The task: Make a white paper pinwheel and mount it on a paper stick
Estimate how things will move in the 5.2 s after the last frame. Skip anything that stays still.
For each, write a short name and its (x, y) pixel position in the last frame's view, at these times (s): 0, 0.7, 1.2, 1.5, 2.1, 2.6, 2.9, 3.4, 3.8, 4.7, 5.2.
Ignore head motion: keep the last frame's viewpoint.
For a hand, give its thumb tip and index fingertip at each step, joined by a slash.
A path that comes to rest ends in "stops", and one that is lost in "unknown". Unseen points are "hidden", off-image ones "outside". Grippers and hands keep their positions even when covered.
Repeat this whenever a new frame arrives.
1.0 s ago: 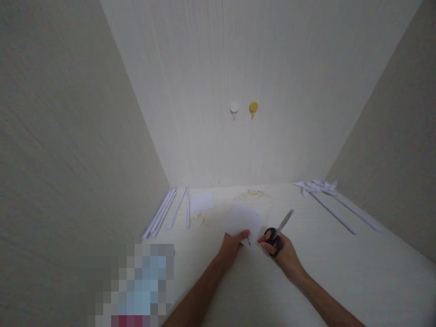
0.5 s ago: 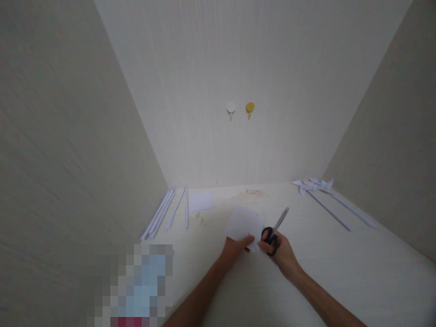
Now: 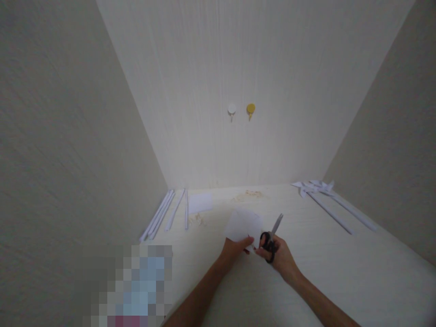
black-handled scissors: (271, 237) (271, 235) (258, 244) (256, 252) (256, 253) (256, 253) (256, 252) (256, 252) (256, 252) (256, 252) (261, 238)
white paper square with diagonal slits: (245, 229) (246, 229) (220, 220) stops
left hand: (253, 238)/(250, 237) (253, 238)/(251, 238) (232, 221)/(232, 222) (230, 221)/(229, 221) (232, 221)/(230, 221) (232, 222)/(230, 222) (232, 222)/(230, 222) (232, 222)/(231, 222) (232, 222)/(231, 223) (231, 222)/(231, 222) (234, 223)/(234, 223)
right hand: (254, 252)/(263, 247) (255, 243)/(263, 246) (253, 252)/(259, 261) (250, 259)/(265, 271) (250, 258)/(265, 271) (250, 259)/(265, 270) (250, 259)/(265, 271) (250, 258)/(266, 272) (251, 258)/(265, 271) (250, 257)/(266, 271) (253, 246)/(262, 255)

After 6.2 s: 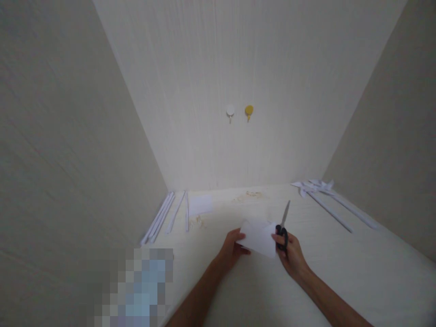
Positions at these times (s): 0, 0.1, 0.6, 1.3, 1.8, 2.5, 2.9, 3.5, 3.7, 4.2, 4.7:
black-handled scissors: (282, 227) (283, 227) (281, 226) (276, 230) (276, 230) (276, 230) (278, 230) (276, 231) (271, 234) (264, 243) (266, 242)
white paper square with diagonal slits: (259, 236) (259, 236) (256, 240) (250, 230) (250, 231) (250, 231) (251, 231) (248, 227) stops
left hand: (246, 234)/(251, 233) (247, 235)/(249, 233) (256, 248)/(257, 242) (255, 239)/(252, 231) (253, 240)/(249, 227) (253, 240)/(250, 228) (254, 241)/(250, 229) (253, 239)/(249, 226) stops
right hand: (272, 234)/(276, 237) (272, 235)/(276, 237) (271, 231)/(273, 237) (261, 239)/(264, 242) (263, 238)/(266, 244) (263, 238)/(265, 244) (263, 237)/(267, 243) (261, 240)/(264, 242) (256, 246)/(260, 246) (253, 256)/(258, 253) (254, 254)/(260, 252)

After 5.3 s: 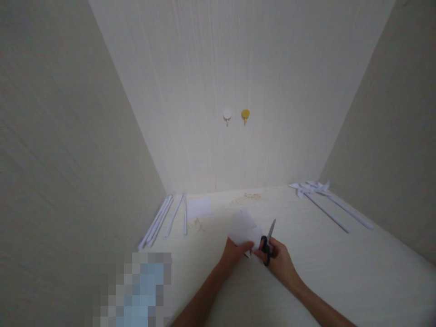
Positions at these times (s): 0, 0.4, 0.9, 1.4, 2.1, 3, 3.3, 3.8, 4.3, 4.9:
black-handled scissors: (268, 242) (269, 241) (262, 237) (255, 256) (253, 256) (253, 256) (254, 256) (254, 255) (253, 255) (254, 243)
white paper square with diagonal slits: (245, 230) (246, 231) (229, 225) (216, 225) stops
left hand: (251, 242)/(249, 233) (253, 245)/(250, 239) (240, 230)/(240, 232) (229, 224)/(229, 225) (231, 225)/(229, 226) (232, 225)/(229, 225) (232, 225)/(228, 225) (230, 226)/(228, 225) stops
right hand: (253, 252)/(261, 250) (253, 250)/(262, 250) (255, 247)/(256, 249) (250, 262)/(264, 270) (249, 260)/(263, 270) (250, 259)/(262, 271) (251, 259)/(261, 271) (250, 258)/(259, 270) (251, 260)/(259, 272) (254, 254)/(259, 260)

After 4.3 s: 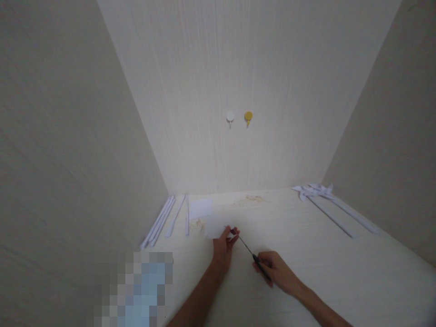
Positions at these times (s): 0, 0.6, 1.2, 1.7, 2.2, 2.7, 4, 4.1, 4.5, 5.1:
black-handled scissors: (255, 257) (256, 245) (255, 232) (238, 201) (237, 202) (237, 203) (240, 208) stops
white paper square with diagonal slits: (218, 226) (218, 226) (219, 228) (218, 228) (217, 229) (217, 229) (241, 242) stops
left hand: (230, 227)/(229, 227) (230, 227)/(229, 227) (229, 228)/(228, 228) (229, 229)/(227, 229) (230, 228)/(228, 229) (230, 229)/(228, 229) (254, 253)/(254, 255) (253, 254)/(254, 254) (252, 252)/(248, 254) (252, 253)/(248, 247)
right hand: (252, 262)/(261, 274) (256, 256)/(260, 263) (258, 240)/(258, 237) (242, 203)/(243, 203) (240, 204)/(241, 204) (245, 202)/(243, 200) (254, 249)/(254, 259) (253, 251)/(255, 260) (251, 263)/(258, 264) (250, 268)/(257, 267)

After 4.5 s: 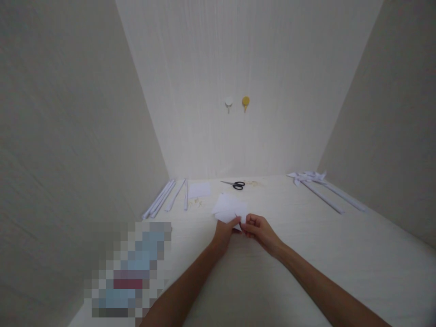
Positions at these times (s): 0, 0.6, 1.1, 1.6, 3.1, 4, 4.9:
left hand: (242, 217)/(239, 219) (242, 219)/(239, 215) (242, 218)/(240, 218) (231, 209)/(230, 210) (242, 216)/(239, 221) (241, 217)/(238, 213) (240, 217)/(237, 209)
right hand: (240, 225)/(247, 228) (239, 228)/(246, 229) (240, 226)/(247, 229) (241, 226)/(249, 228) (241, 221)/(242, 233) (238, 230)/(241, 233) (240, 236)/(241, 233)

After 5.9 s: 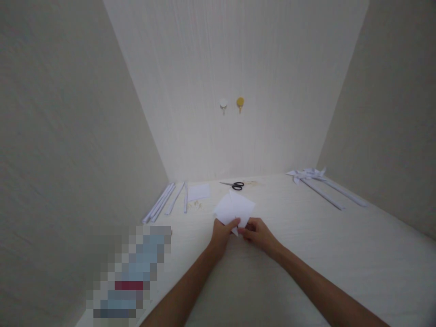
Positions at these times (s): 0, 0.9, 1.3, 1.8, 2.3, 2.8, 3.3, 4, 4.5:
white paper square with diagonal slits: (234, 209) (233, 209) (236, 209) (233, 208) (239, 210) (239, 210) (241, 213) (243, 218) (230, 208)
left hand: (240, 219)/(237, 212) (240, 218)/(237, 212) (241, 218)/(238, 212) (231, 212)/(231, 212) (241, 220)/(242, 216) (241, 219)/(242, 218) (242, 221)/(242, 221) (246, 226)/(242, 222) (236, 216)/(232, 212)
right hand: (237, 230)/(240, 234) (238, 232)/(241, 233) (237, 231)/(237, 233) (244, 220)/(249, 225) (253, 212)/(257, 213) (254, 213)/(258, 214) (255, 214)/(261, 213) (254, 211)/(259, 216) (239, 227)/(243, 229)

